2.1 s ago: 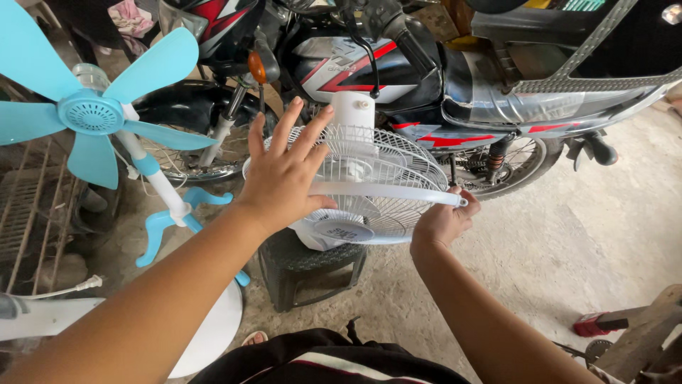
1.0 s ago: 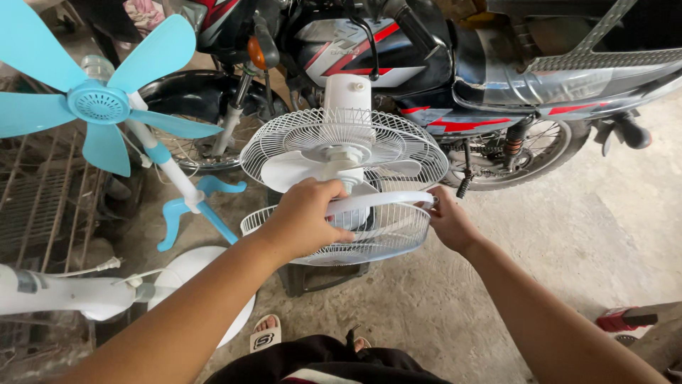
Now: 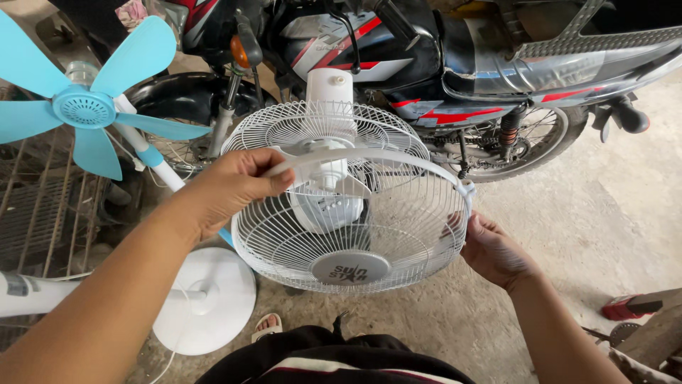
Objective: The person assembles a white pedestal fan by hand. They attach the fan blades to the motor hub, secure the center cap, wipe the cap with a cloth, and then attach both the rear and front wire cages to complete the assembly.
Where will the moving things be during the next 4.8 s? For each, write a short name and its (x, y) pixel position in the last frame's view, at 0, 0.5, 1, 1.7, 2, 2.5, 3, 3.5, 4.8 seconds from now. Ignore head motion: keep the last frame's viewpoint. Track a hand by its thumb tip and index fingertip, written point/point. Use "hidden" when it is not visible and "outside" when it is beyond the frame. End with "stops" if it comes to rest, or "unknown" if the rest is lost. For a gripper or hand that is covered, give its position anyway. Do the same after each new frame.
white wire front fan cage with Sun Star logo: (352, 237) (358, 213) (345, 189) (361, 217) (385, 196) (432, 180) (437, 188) (332, 226) (304, 186)
left hand: (294, 179)/(299, 178) (239, 126)/(244, 142) (220, 119)/(224, 143) (236, 175)/(246, 167) (238, 184)/(252, 181) (276, 202)/(283, 203) (294, 159)/(299, 175) (245, 172)/(249, 185) (242, 166)/(221, 144)
right hand: (476, 217)/(456, 215) (494, 185)/(470, 194) (476, 218)/(456, 218) (462, 282)/(460, 290) (483, 270)/(480, 277) (499, 257)/(490, 276) (475, 250)/(449, 232) (448, 218)/(421, 206) (362, 140)/(369, 147)

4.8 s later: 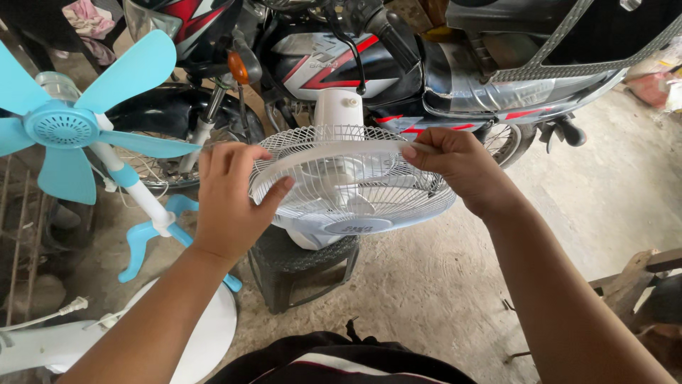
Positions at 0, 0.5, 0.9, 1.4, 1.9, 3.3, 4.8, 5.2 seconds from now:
white wire front fan cage with Sun Star logo: (352, 197) (347, 197) (344, 195) (345, 196) (343, 199) (349, 195) (353, 167) (365, 160)
left hand: (290, 180)/(268, 159) (315, 208)/(282, 136) (295, 210)/(268, 146) (303, 219)/(266, 159) (303, 221)/(268, 165) (301, 217)/(265, 165) (309, 173)/(293, 173) (327, 159)/(327, 163)
right hand: (406, 151)/(407, 158) (379, 148)/(388, 155) (379, 147)/(395, 154) (386, 152)/(399, 147) (387, 157)/(399, 144) (436, 167)/(451, 143) outside outside

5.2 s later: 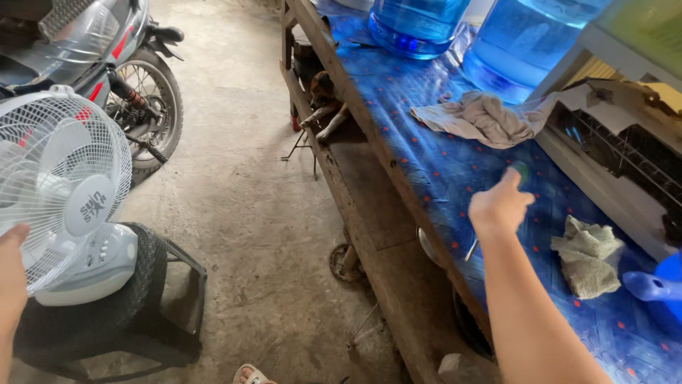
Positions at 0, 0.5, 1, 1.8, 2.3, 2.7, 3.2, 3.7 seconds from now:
white wire front fan cage with Sun Star logo: (62, 192) (49, 194) outside (13, 196) outside outside (18, 211) (24, 206)
green-handled screwdriver: (511, 181) (281, 118) outside outside outside outside outside outside
left hand: (25, 228)/(38, 234) (25, 236)/outside (10, 255)/outside (24, 251)/outside (15, 251)/outside (17, 248)/outside stops
right hand: (486, 196)/(514, 170) (272, 134)/(283, 123) outside outside outside outside outside outside

